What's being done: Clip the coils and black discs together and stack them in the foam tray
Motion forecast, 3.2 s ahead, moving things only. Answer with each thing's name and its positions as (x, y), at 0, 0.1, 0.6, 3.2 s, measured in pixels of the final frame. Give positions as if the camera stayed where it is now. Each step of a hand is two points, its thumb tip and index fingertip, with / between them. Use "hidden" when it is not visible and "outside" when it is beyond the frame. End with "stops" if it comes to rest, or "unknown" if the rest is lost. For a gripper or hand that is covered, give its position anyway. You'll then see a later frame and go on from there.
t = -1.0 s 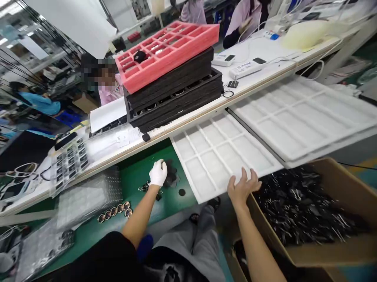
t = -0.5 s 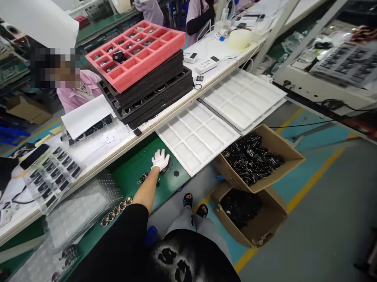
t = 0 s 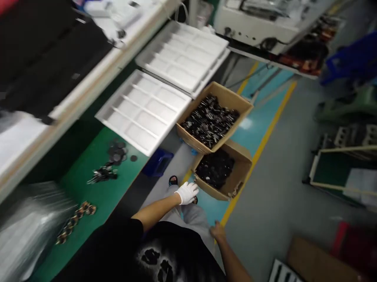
left hand: (213, 196)/(214, 187) (218, 196)/(220, 189) (219, 185)/(217, 183) (244, 152)/(247, 146)
right hand: (223, 202)/(227, 197) (227, 197)/(230, 193) (232, 171)/(235, 171) (237, 150)/(240, 139)

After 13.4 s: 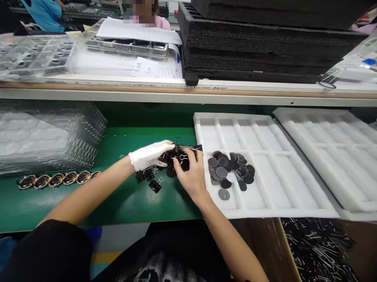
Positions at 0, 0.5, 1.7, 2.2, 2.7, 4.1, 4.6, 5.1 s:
handful of black binder clips: (178, 157) (169, 164) (199, 151) stops
handful of black binder clips: hidden hidden hidden hidden (307, 236) (354, 253) outside (296, 144)
left hand: (192, 146)/(192, 149) (178, 156)/(184, 145) (194, 156)/(193, 143) outside (338, 261)/(315, 245) unknown
right hand: (191, 160)/(196, 150) (201, 182)/(193, 165) unknown

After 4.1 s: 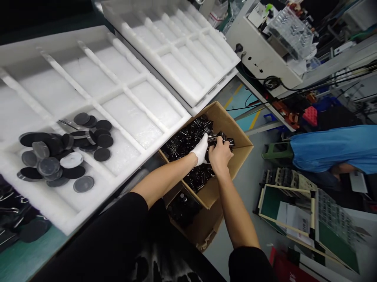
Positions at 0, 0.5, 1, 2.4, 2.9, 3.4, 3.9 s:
handful of black binder clips: (216, 143) (224, 126) outside outside outside stops
right hand: (229, 147)/(231, 141) (235, 135)/(237, 126) outside (9, 243)/outside (1, 252)/outside (87, 264)/(88, 263) (210, 141)/(216, 140)

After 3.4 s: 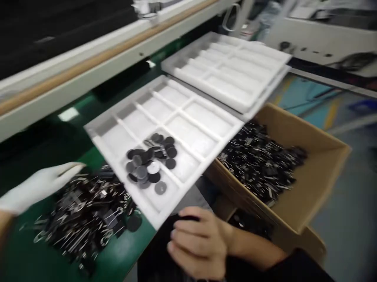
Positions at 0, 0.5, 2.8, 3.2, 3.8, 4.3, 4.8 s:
handful of black binder clips: hidden hidden (249, 149) (270, 143) (305, 125) (139, 142) (69, 209)
right hand: (193, 247)/(190, 248) (265, 148)/(272, 147) (270, 141)/(272, 141) (301, 135)/(302, 137) (361, 104)/(358, 106) (152, 114)/(167, 122) (80, 202)/(94, 188)

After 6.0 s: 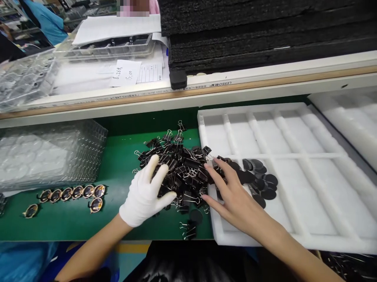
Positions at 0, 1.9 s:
handful of black binder clips: (184, 168) (177, 179)
left hand: (184, 189)/(180, 166) (181, 137)/(169, 141)

